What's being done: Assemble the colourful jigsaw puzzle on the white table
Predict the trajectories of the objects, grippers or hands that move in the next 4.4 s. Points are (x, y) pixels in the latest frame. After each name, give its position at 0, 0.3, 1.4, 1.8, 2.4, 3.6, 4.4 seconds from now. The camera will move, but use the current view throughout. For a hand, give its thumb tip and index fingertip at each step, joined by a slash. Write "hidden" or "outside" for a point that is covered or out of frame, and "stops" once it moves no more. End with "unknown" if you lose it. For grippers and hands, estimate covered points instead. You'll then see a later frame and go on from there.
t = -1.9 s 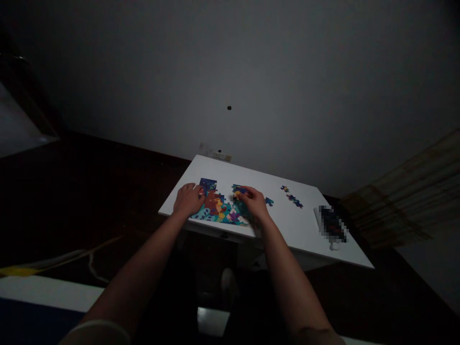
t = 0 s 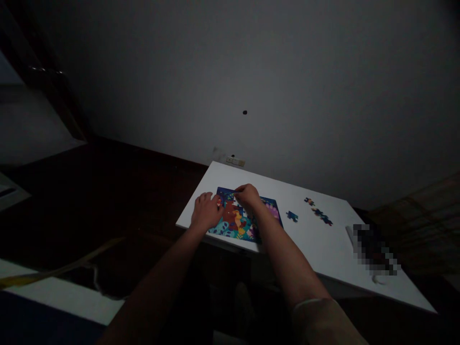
jigsaw piece with orange and dark blue pattern: (308, 201) (308, 201) (308, 201) (308, 201) (308, 199) (249, 206) (248, 208)
right hand: (236, 195)/(235, 192) (235, 200)/(232, 196) (295, 219)/(296, 209) (300, 216)/(294, 207) (313, 203)/(309, 199) (249, 207)/(244, 206) (249, 210)/(244, 209)

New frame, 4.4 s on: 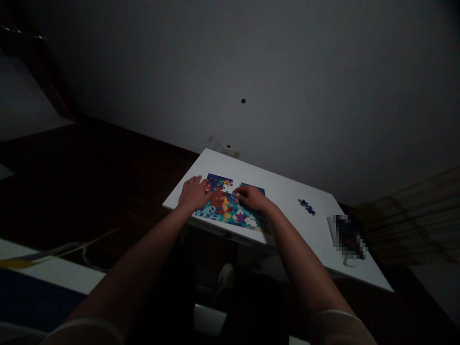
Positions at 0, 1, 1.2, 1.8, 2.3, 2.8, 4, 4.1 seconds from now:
jigsaw piece with orange and dark blue pattern: (236, 196) (236, 195) (237, 194) (229, 185) (231, 187) (232, 190) (229, 197) (229, 197)
multicoloured jigsaw piece with orange patch: (303, 202) (303, 202) (303, 202) (303, 202) (303, 202) (303, 202) (295, 214) (297, 217)
left hand: (210, 189)/(208, 182) (210, 190)/(208, 181) (210, 189)/(208, 182) (210, 190)/(207, 182) (210, 191)/(207, 181) (209, 190)/(211, 180) (229, 205)/(226, 194) (229, 206)/(226, 195)
right hand: (237, 196)/(232, 195) (237, 199)/(232, 192) (238, 198)/(234, 193) (229, 186)/(226, 182) (230, 187)/(226, 185) (229, 191)/(230, 187) (299, 209)/(296, 209) (304, 209)/(302, 208)

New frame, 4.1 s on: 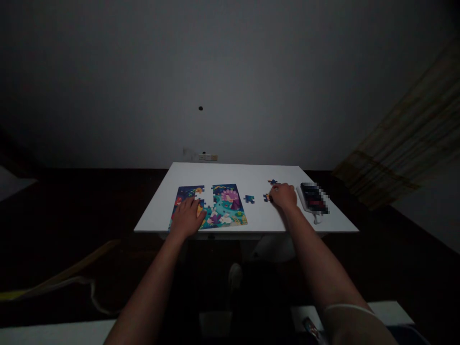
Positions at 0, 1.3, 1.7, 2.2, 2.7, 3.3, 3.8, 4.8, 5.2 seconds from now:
blue and purple jigsaw piece: (273, 182) (273, 182) (273, 182) (273, 182) (273, 182) (273, 182) (273, 190) stops
right hand: (274, 189)/(274, 188) (205, 195)/(205, 194) (204, 196)/(205, 193) (203, 197)/(200, 197) (260, 187)/(257, 181) (287, 192)/(286, 184) (274, 191)/(276, 188) (276, 189)/(272, 187) (277, 191)/(276, 188)

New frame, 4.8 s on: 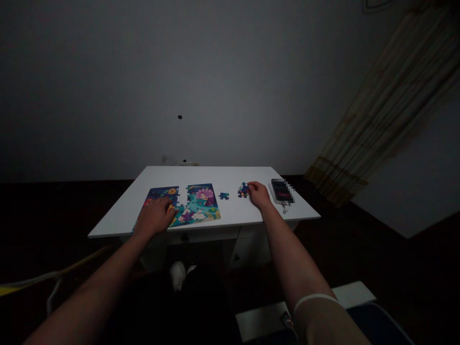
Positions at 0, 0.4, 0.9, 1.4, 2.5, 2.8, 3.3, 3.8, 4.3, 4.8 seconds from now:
blue and purple jigsaw piece: (244, 188) (246, 189) (215, 190) (180, 199) (189, 201) (184, 201) stops
multicoloured jigsaw piece with orange patch: (242, 195) (242, 195) (242, 195) (242, 195) (242, 195) (242, 193) (244, 193) (184, 189) (187, 193) (185, 195)
right hand: (250, 186)/(246, 185) (251, 187)/(250, 185) (213, 190)/(213, 183) (183, 198)/(180, 195) (195, 194)/(189, 193) (244, 190)/(240, 187) (242, 195)/(246, 191) (188, 191)/(186, 187) (187, 193)/(188, 193) (186, 194)/(186, 195)

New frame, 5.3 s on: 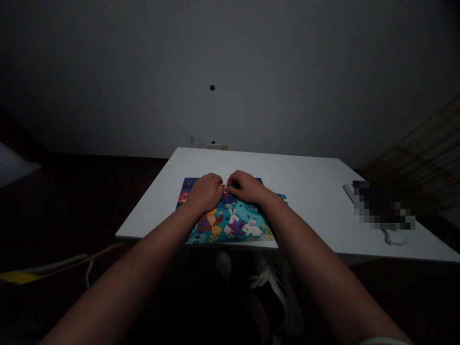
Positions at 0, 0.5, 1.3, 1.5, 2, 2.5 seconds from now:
blue and teal jigsaw piece: (283, 197) (278, 197) (220, 177) (224, 179) (224, 181) (225, 185)
left hand: (220, 185)/(221, 185) (223, 187)/(222, 180) (220, 188)/(220, 175) (222, 188)/(221, 176) (223, 188)/(223, 176) (223, 187)/(223, 183)
right hand: (227, 189)/(226, 188) (279, 197)/(275, 190) (229, 175)/(227, 171) (228, 180)/(226, 176) (229, 180)/(224, 176) (231, 182)/(224, 182)

